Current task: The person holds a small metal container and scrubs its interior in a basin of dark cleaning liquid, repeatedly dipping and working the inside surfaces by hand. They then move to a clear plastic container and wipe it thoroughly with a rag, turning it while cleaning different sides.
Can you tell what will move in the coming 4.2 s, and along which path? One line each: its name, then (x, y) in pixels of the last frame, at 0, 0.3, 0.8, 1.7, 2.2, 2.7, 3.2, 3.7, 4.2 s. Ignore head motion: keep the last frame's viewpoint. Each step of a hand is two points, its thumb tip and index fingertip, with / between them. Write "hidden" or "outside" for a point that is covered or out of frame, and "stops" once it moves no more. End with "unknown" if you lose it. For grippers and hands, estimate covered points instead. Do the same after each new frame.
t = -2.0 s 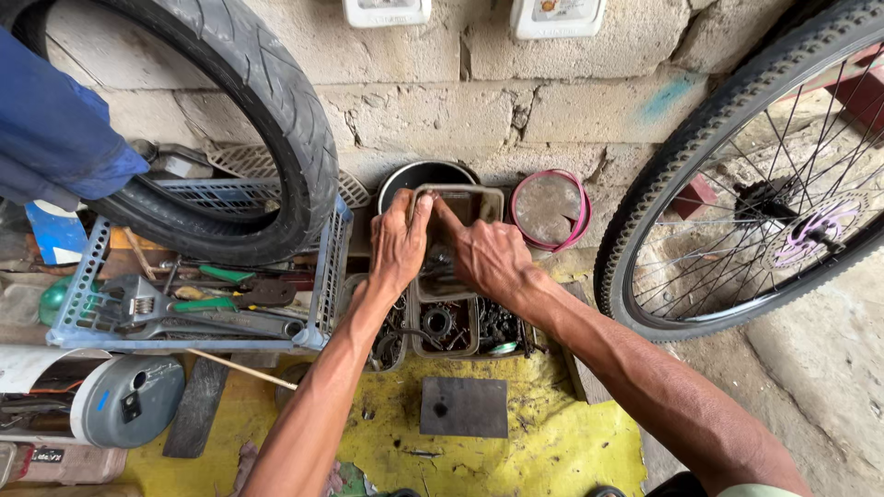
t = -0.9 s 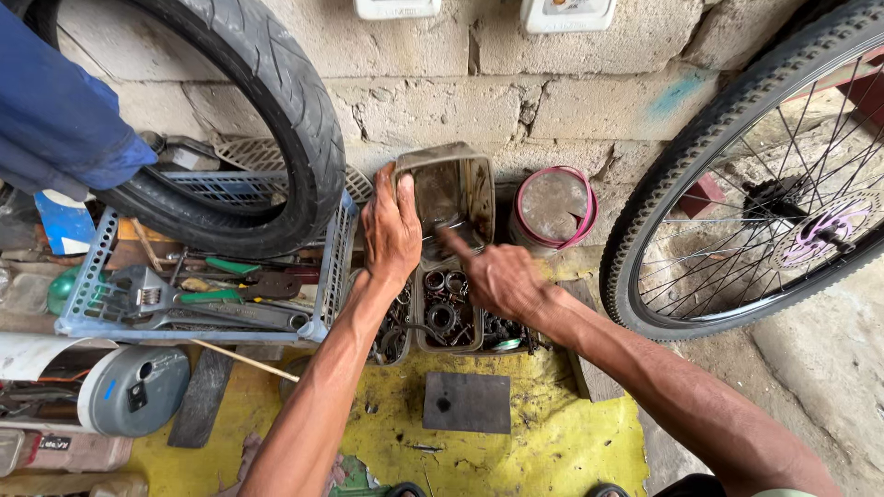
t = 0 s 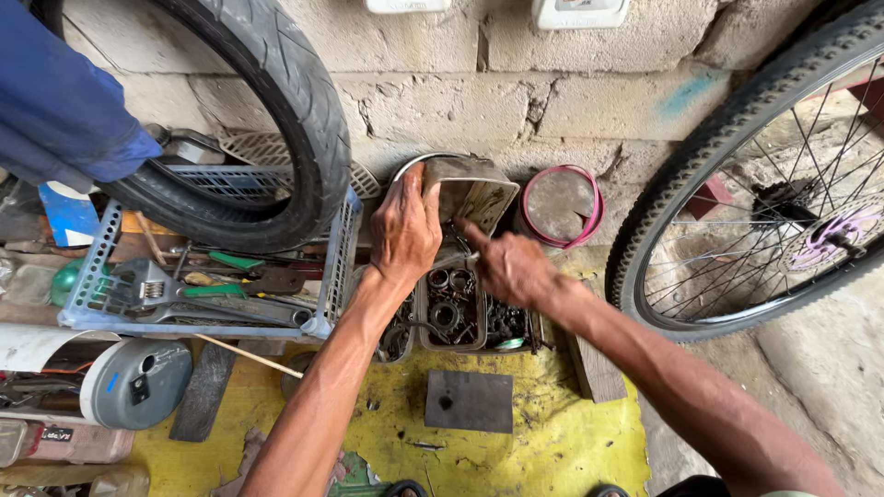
clear rectangular plastic container: (463, 207) (474, 208) (472, 222) (463, 232) (461, 229) (453, 226) (466, 227) (459, 234) (458, 227)
left hand: (432, 184)/(419, 163) (447, 187)/(436, 161) (448, 209)/(440, 180) (443, 215)/(432, 189) (439, 206)/(429, 187) (423, 193)/(418, 185) (445, 203)/(436, 188) (437, 207)/(428, 194) (436, 197)/(422, 183)
right hand: (485, 260)/(464, 213) (499, 262)/(463, 219) (499, 288)/(465, 263) (494, 291)/(461, 254) (486, 301)/(449, 260) (470, 308)/(445, 252) (484, 290)/(446, 246) (484, 303)/(461, 285) (504, 314)/(464, 291)

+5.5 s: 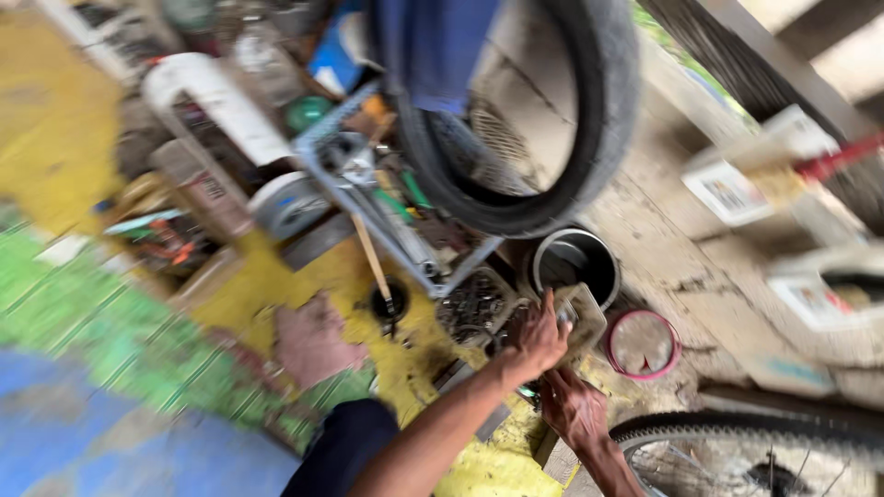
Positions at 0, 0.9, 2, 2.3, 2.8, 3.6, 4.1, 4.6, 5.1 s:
clear rectangular plastic container: (572, 323) (454, 315) (150, 391) (195, 372) (268, 331) (299, 335) (262, 335) stops
dirty gray-brown rag: (138, 131) (138, 131) (138, 131) (138, 131) (138, 131) (138, 131) (14, 109) (226, 280) (353, 380)
left hand: (572, 320)/(546, 275) (413, 307)/(385, 292) (136, 367)/(137, 347) (181, 353)/(176, 335) (145, 211)/(133, 207) (155, 156)/(157, 141) outside/(5, 49) (213, 221)/(224, 227) (347, 351)/(360, 336)
right hand: (542, 382)/(544, 374) (470, 394)/(459, 382) outside/(147, 485) (188, 478)/(184, 472) (250, 365)/(254, 357) (317, 347)/(324, 331) (277, 292)/(282, 287) (310, 284)/(318, 309) (351, 357)/(346, 352)

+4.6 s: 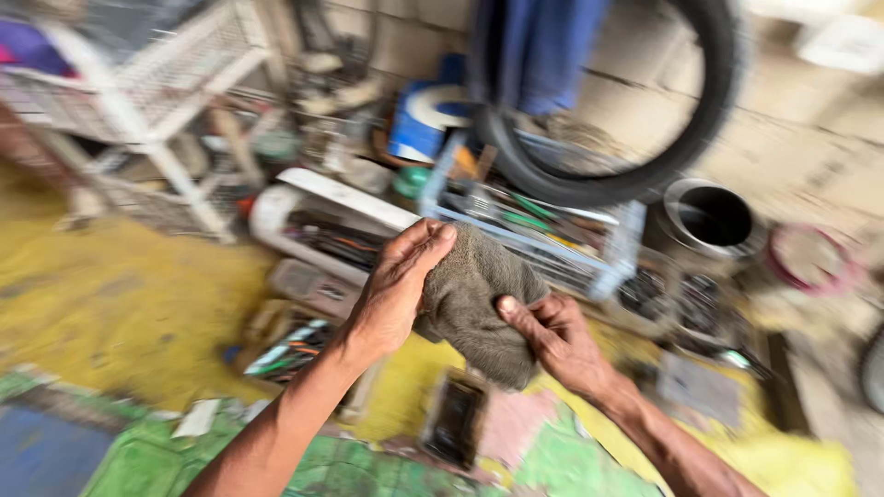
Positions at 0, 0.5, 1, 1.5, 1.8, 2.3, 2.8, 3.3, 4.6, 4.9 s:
clear rectangular plastic container: (454, 418) (454, 418) (454, 418) (454, 418) (454, 418) (464, 418) (480, 425) (492, 411) (500, 412) (499, 414)
dirty gray-brown rag: (477, 300) (620, 375) (541, 419) (578, 446) (546, 427) (553, 445) (550, 441) (556, 422) (543, 445) (544, 452)
left hand: (449, 239)/(454, 247) (590, 359)/(581, 348) (513, 371)/(540, 385) (511, 385)/(571, 414) (559, 420)/(573, 423) (460, 395)/(447, 391) (458, 399)/(451, 404) (474, 411)/(467, 384) (477, 424)/(476, 396) (472, 422)/(472, 397)
right hand: (510, 312)/(522, 341) (578, 381)/(569, 379) (555, 445)/(553, 421) (619, 370)/(585, 372) (543, 400)/(537, 390) (561, 411)/(563, 408) (555, 407)/(540, 408) (516, 415)/(506, 374) (493, 454)/(483, 428) (480, 480)/(470, 466)

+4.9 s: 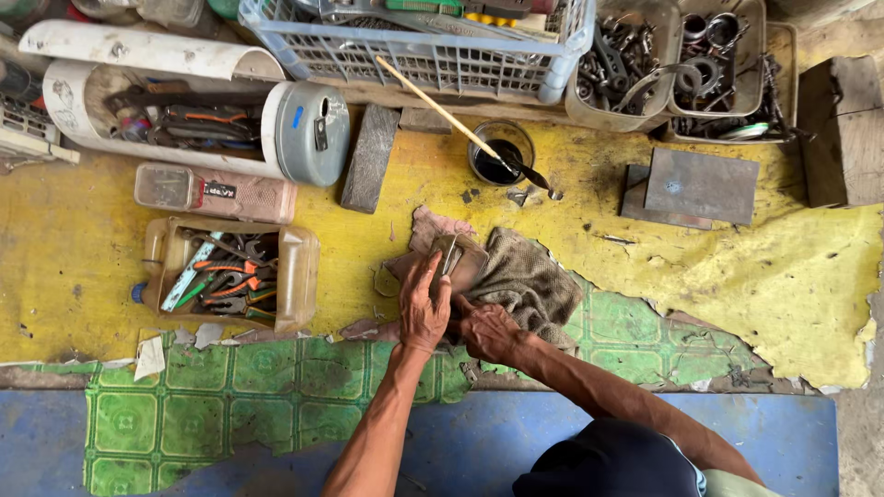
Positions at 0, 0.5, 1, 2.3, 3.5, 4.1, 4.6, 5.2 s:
dirty gray-brown rag: (525, 287) (531, 283) (525, 292) (518, 273) (516, 263) (521, 272) stops
left hand: (444, 279)/(438, 253) (446, 278)/(439, 252) (445, 279)/(443, 254) (430, 276)/(428, 280) (445, 291)/(440, 288) (440, 283)/(439, 288) (440, 280)/(439, 284) (449, 296)/(420, 282)
right hand: (463, 330)/(451, 319) (478, 314)/(467, 304) (464, 327)/(462, 327) (437, 290)/(427, 256) (442, 267)/(424, 242) (459, 315)/(461, 313) (461, 307)/(448, 286) (469, 280)/(453, 255)

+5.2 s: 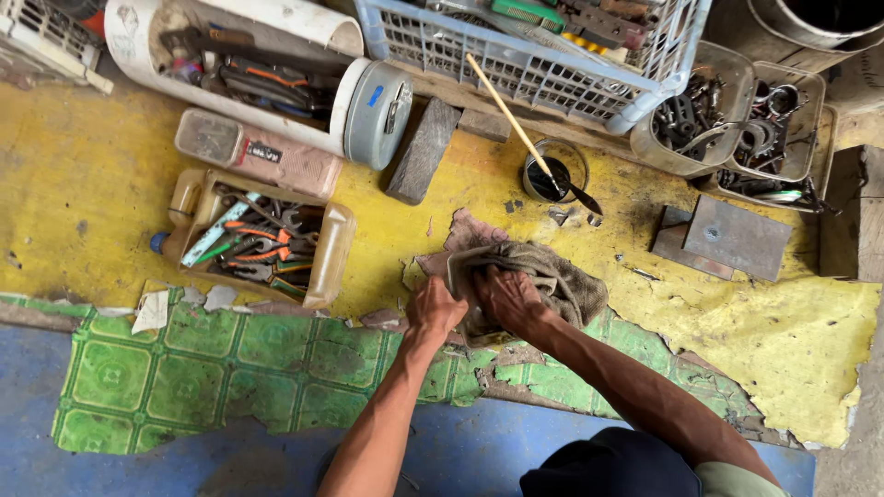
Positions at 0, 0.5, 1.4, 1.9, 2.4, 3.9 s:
left hand: (459, 300)/(431, 281) (460, 281)/(444, 258) (459, 283)/(448, 270) (455, 300)/(440, 287) (465, 310)/(464, 284) (465, 311)/(468, 276)
right hand: (488, 287)/(474, 261) (481, 294)/(487, 303) (479, 285)/(485, 271) (542, 325)/(544, 316) (492, 284)/(473, 262) (477, 336)/(462, 314)

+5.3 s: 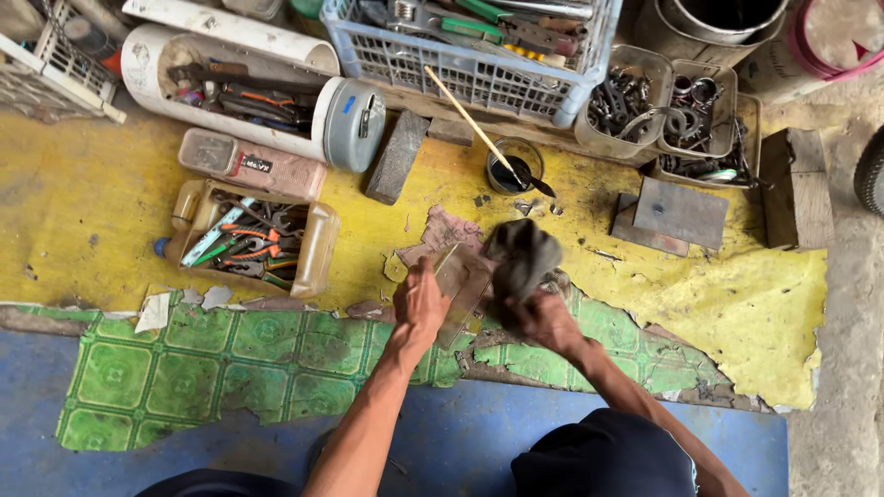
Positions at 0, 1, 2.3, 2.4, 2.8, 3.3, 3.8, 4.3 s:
clear rectangular plastic container: (461, 287) (457, 286) (432, 262) (432, 262) (432, 262) (437, 284) (473, 271) (469, 330)
dirty gray-brown rag: (522, 268) (505, 287) (496, 281) (487, 279) (516, 273) (514, 290) (520, 287) (522, 276)
left hand: (435, 297)/(422, 270) (429, 286)/(433, 259) (498, 246)/(514, 264) (494, 253)/(499, 264) (460, 212)/(473, 229) (460, 311)/(461, 291) (473, 292)/(454, 284) (456, 281)/(453, 270)
right hand: (502, 296)/(506, 293) (453, 327)/(461, 318) (522, 278)/(520, 261) (530, 272)/(527, 255) (566, 274)/(550, 268) (508, 280)/(503, 271) (487, 264)/(491, 256) (477, 273)/(487, 263)

